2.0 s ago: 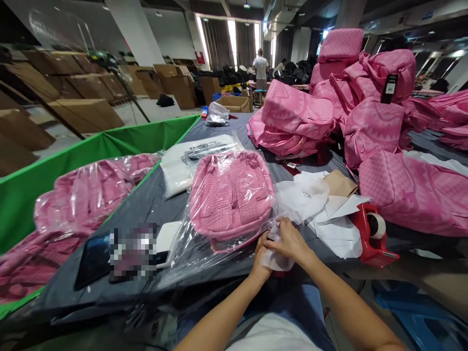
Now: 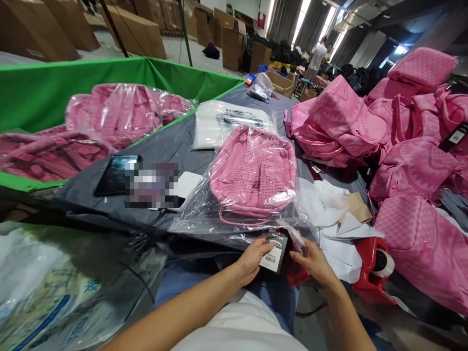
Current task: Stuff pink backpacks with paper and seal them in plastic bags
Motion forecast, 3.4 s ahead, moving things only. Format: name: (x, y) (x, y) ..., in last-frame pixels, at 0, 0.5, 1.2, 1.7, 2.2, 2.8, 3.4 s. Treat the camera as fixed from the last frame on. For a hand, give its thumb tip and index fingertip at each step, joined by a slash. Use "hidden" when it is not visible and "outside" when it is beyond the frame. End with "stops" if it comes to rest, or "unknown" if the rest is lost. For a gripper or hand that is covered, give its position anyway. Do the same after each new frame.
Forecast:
black and red hang tags: (276, 253) (276, 256) (279, 257) (277, 261) (281, 262) (283, 261) (284, 258)
left hand: (280, 241)/(279, 242) (274, 242)/(269, 235) (278, 247)/(275, 243) (280, 250)/(277, 242) (282, 252)/(277, 247) (284, 253)/(282, 246) (283, 257)/(282, 250)
right hand: (288, 251)/(286, 247) (288, 245)/(281, 251) (293, 259)/(282, 249) (289, 257)/(275, 266) (295, 257)/(288, 268) (296, 255)/(284, 261) (285, 258)/(292, 263)

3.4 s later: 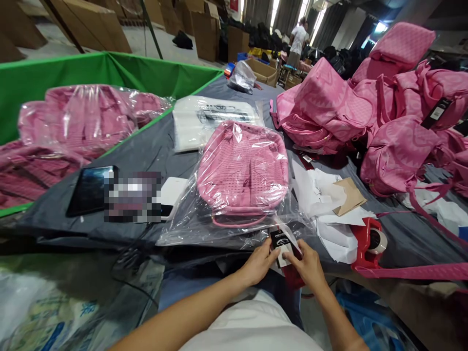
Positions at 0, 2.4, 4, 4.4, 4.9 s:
pink backpack in clear plastic bag: (243, 174) (246, 174) (242, 187) (253, 184) (243, 191)
left hand: (282, 249)/(281, 242) (298, 221)/(292, 214) (135, 295)/(140, 284) (169, 251)/(176, 260) unknown
right hand: (284, 249)/(292, 253) (315, 237)/(311, 229) (331, 268)/(328, 267) (309, 242)/(312, 248) (319, 244)/(316, 239)

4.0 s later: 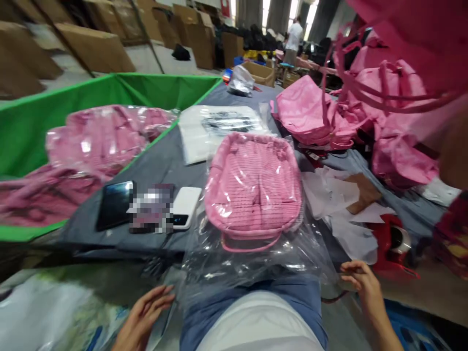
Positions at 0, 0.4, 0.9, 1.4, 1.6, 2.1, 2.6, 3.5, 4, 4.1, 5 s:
pink backpack in clear plastic bag: (253, 190) (264, 186) (254, 193) (254, 188) (255, 189) (256, 186) (257, 186) (258, 187) (241, 187) (241, 185) (254, 188)
left hand: (166, 298)/(169, 287) (192, 256)/(198, 264) unknown
right hand: (351, 267)/(347, 267) (325, 241)/(328, 247) (336, 243)/(332, 238) (337, 255)/(331, 251) (347, 243)/(336, 241) (338, 224)/(329, 226) (340, 226)/(331, 227) (344, 224)/(341, 227) (431, 264)/(422, 267) (425, 262)/(416, 266) (364, 262)/(357, 273)

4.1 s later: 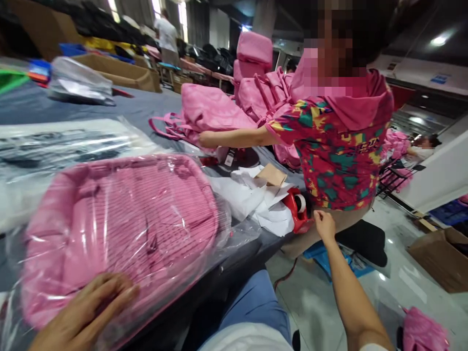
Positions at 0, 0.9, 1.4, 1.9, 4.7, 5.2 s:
pink backpack in clear plastic bag: (124, 234) (130, 235) (110, 237) (109, 234) (119, 235) (86, 248)
left hand: (110, 302)/(131, 291) (136, 287)/(127, 304) (134, 282)/(123, 299) (136, 280)/(127, 296) (71, 313)/(67, 327) (62, 318)/(66, 329)
right hand: (313, 209)/(312, 214) (279, 236)/(282, 246) (184, 255)/(188, 251) (182, 265)/(190, 248) unknown

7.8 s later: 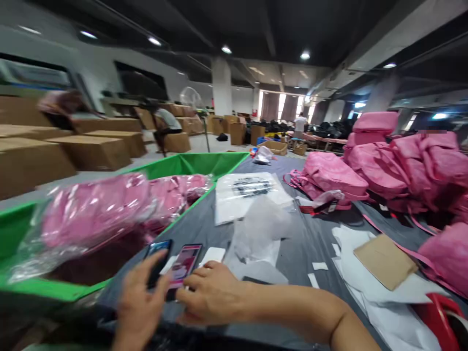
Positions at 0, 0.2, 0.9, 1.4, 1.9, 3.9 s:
white tissue paper sheet: (260, 239) (255, 234) (274, 272) (293, 292) (279, 308) (410, 314)
right hand: (173, 317)/(180, 288) (257, 284)/(255, 260) (275, 320)/(264, 304) (307, 339)/(289, 309) (278, 302)/(278, 297) unknown

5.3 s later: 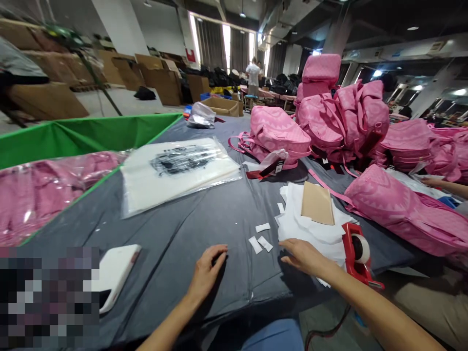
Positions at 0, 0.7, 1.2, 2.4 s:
small white paper strips: (261, 240) (253, 243) (318, 208) (318, 208)
pink backpack with tags: (278, 132) (278, 132) (278, 132) (282, 103)
left hand: (225, 252)/(228, 249) (217, 274)/(222, 270) (210, 249)/(214, 249) (223, 237)/(224, 226)
right hand: (283, 258)/(277, 246) (265, 241)/(262, 242) (335, 196)/(333, 199) (299, 43)/(312, 57)

